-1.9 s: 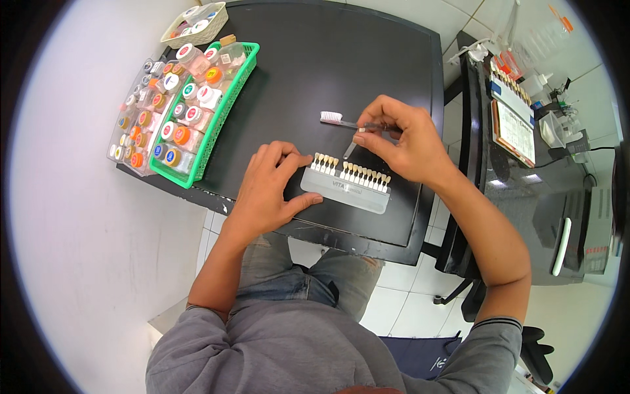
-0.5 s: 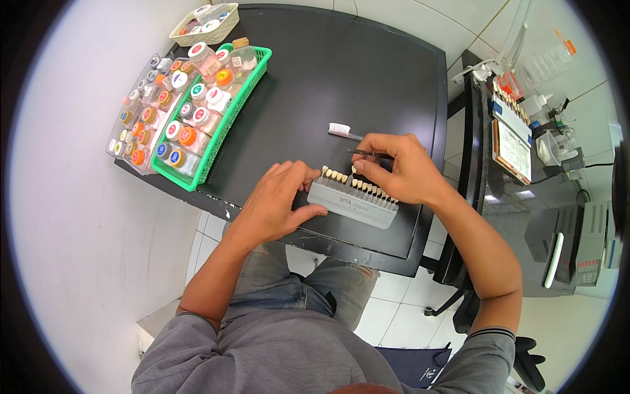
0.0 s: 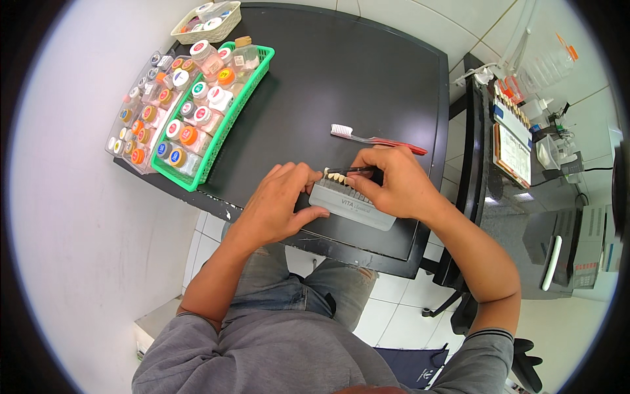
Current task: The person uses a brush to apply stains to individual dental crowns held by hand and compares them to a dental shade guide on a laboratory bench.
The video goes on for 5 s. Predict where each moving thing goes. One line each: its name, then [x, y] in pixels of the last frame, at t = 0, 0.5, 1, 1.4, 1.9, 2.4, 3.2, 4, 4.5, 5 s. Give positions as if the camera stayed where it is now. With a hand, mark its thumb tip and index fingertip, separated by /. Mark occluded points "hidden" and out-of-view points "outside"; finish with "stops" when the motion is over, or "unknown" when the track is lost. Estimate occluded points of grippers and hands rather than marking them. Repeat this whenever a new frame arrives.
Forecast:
black-handled paintbrush: [352, 170] [366, 163] [357, 165] [372, 153] [393, 122] [396, 135] [467, 129] [441, 149] [442, 150] [446, 147]
tooth shade tab: [355, 187] [354, 186] [355, 185] [360, 179] [367, 148] [367, 155] [367, 129] [363, 143] [365, 148] [366, 148]
left hand: [325, 215]/[316, 180] [325, 215]/[315, 180] [325, 216]/[315, 180] [325, 216]/[315, 180] [322, 210]/[315, 173] [328, 199]/[323, 159] [363, 150]/[366, 140] [355, 163]/[369, 147] [355, 168]/[374, 147] [356, 164]/[375, 148]
right hand: [353, 181]/[358, 176] [363, 178]/[363, 175] [363, 183]/[364, 181] [369, 167]/[371, 169] [379, 134]/[380, 134] [379, 142]/[379, 137] [442, 111]/[420, 115] [409, 148]/[404, 137] [406, 147]/[403, 139] [408, 141]/[405, 128]

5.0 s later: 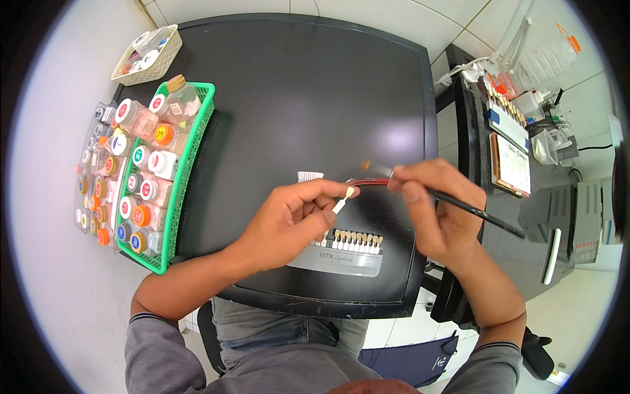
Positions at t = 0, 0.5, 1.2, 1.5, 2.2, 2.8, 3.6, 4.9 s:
black-handled paintbrush: [443, 197] [391, 206] [407, 192] [447, 198] [431, 216] [444, 207] [443, 205] [429, 204]
left hand: [334, 218]/[354, 192] [334, 217]/[360, 208] [337, 213]/[351, 203] [333, 206]/[350, 200] [333, 208]/[350, 202] [337, 216]/[352, 210] stops
right hand: [394, 191]/[390, 177] [366, 212]/[363, 200] [379, 193]/[374, 174] [394, 201]/[391, 187] [379, 211]/[383, 199] [381, 203]/[385, 198] [386, 205]/[389, 204] [380, 206]/[385, 204]

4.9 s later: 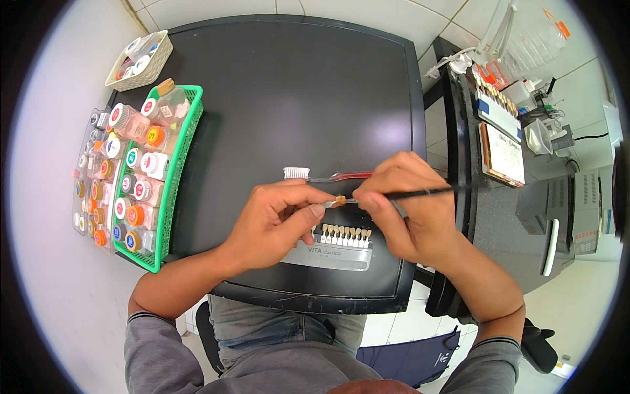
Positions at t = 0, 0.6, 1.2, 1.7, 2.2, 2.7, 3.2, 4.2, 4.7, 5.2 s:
black-handled paintbrush: [413, 193] [428, 191] [427, 192] [432, 182] [429, 192] [432, 187] [431, 190] [413, 205] [412, 213] [410, 207]
tooth shade tab: [331, 203] [334, 206] [331, 202] [327, 190] [328, 193] stops
left hand: [322, 210]/[338, 204] [322, 212]/[338, 207] [318, 209]/[336, 204] [320, 203]/[332, 174] [318, 201]/[337, 182] [315, 199]/[336, 185] [316, 202]/[336, 188] [317, 205]/[337, 192] [317, 203]/[336, 181] [318, 203]/[328, 161]
right hand: [363, 197]/[367, 195] [363, 199]/[369, 194] [363, 197]/[369, 196] [376, 177]/[378, 181] [369, 193]/[370, 187] [366, 190]/[372, 183] [367, 188]/[373, 185] [357, 196]/[365, 194] [359, 201]/[367, 196] [351, 204]/[358, 198]

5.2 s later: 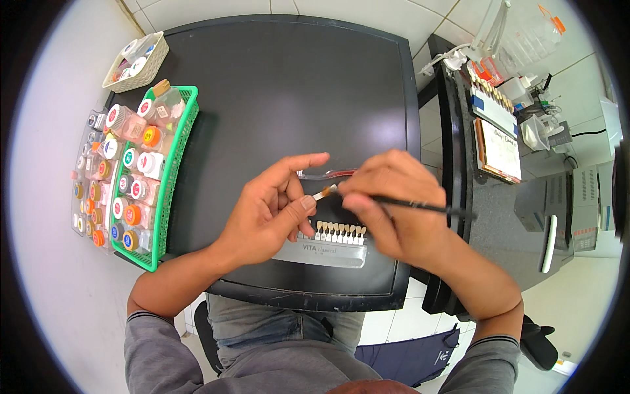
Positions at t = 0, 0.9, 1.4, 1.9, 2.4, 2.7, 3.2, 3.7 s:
black-handled paintbrush: [404, 203] [384, 181] [370, 198] [363, 201] [362, 204] [374, 193] [396, 157] [414, 207]
tooth shade tab: [323, 193] [330, 190] [331, 199] [332, 205] [330, 204] [335, 195] [324, 186] [321, 188]
left hand: [312, 200]/[322, 158] [313, 200]/[316, 164] [313, 203]/[311, 203] [317, 209]/[315, 207] [321, 213]/[323, 205] [319, 212]/[324, 204] [310, 198]/[322, 179] [310, 199]/[328, 182]
right hand: [344, 201]/[351, 194] [356, 182]/[352, 169] [354, 201]/[347, 191] [351, 210]/[350, 201] [345, 209]/[347, 200] [344, 196]/[350, 185] [364, 169]/[357, 152] [353, 197]/[357, 185]

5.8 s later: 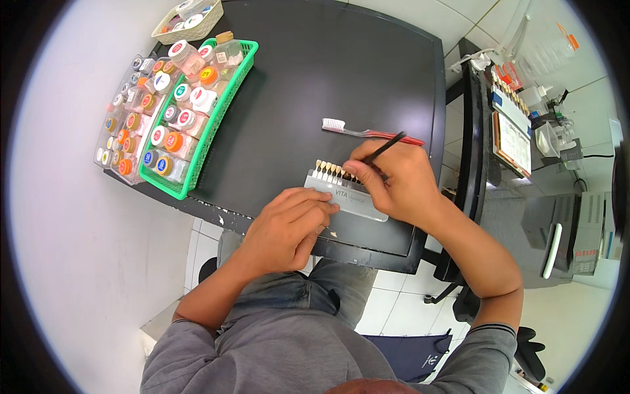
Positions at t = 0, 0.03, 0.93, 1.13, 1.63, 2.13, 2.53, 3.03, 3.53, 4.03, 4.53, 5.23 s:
black-handled paintbrush: [376, 154] [379, 151] [355, 196] [349, 207] [370, 162] [361, 157] [365, 160] [371, 155] [366, 177] [361, 169] [403, 122] hidden
tooth shade tab: [342, 174] [342, 174] [342, 174] [342, 174] [342, 174] [342, 174] [343, 178] [346, 179] [346, 180] [348, 181] stops
tooth shade tab: [328, 230] [328, 229] [322, 212] [323, 204] [344, 177] [350, 172] [350, 177] [352, 178] [351, 180] [356, 182] [361, 184] [361, 188]
tooth shade tab: hidden hidden hidden hidden hidden [355, 179] [356, 181] [357, 181] [355, 180] [353, 178] [374, 146] [378, 132]
left hand: [322, 224]/[319, 226] [322, 224]/[319, 226] [313, 214]/[315, 212] [308, 209]/[309, 206] [315, 207]/[312, 184] [326, 206]/[310, 168] [327, 210]/[313, 172] [328, 210]/[314, 171] [328, 210]/[313, 172] [328, 209]/[314, 175] [325, 211]/[316, 174] [372, 134]/[384, 142]
right hand: [348, 171]/[357, 169] [347, 172]/[357, 170] [362, 170]/[363, 160] [347, 211]/[337, 195] [358, 172]/[354, 162] [359, 162]/[357, 153] [360, 166]/[355, 157] [369, 164]/[362, 157] [366, 180]/[360, 174] [361, 180]/[364, 173] [385, 131]/[388, 134] [390, 130]/[383, 122]

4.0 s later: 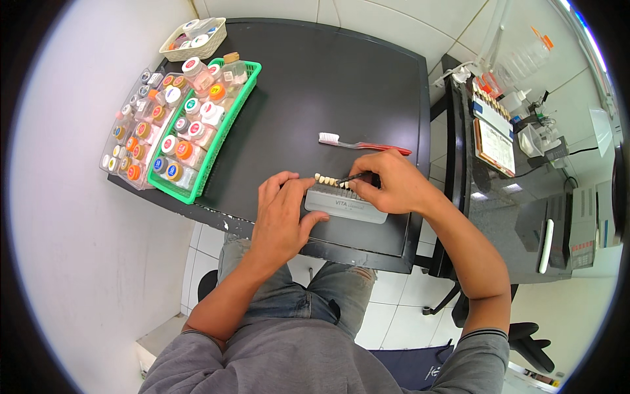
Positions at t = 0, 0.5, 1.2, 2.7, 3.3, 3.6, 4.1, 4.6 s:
black-handled paintbrush: [354, 177] [390, 133] hidden [426, 135] [423, 146] [416, 141] [421, 136] [433, 137]
tooth shade tab: [348, 186] [366, 156] [368, 142] [358, 155] [358, 162] stops
left hand: [325, 216]/[312, 183] [323, 217]/[314, 183] [363, 144]/[374, 151] [355, 164]/[363, 153] [355, 170]/[366, 155] [355, 170]/[366, 158] [355, 171]/[365, 159] [358, 166]/[369, 159]
right hand: [355, 187]/[357, 181] [375, 141]/[378, 145] [379, 140]/[373, 133] [393, 140]/[393, 134] [393, 139]/[393, 137] [389, 142]/[391, 140] [388, 142]/[390, 141] [395, 141]/[395, 138]

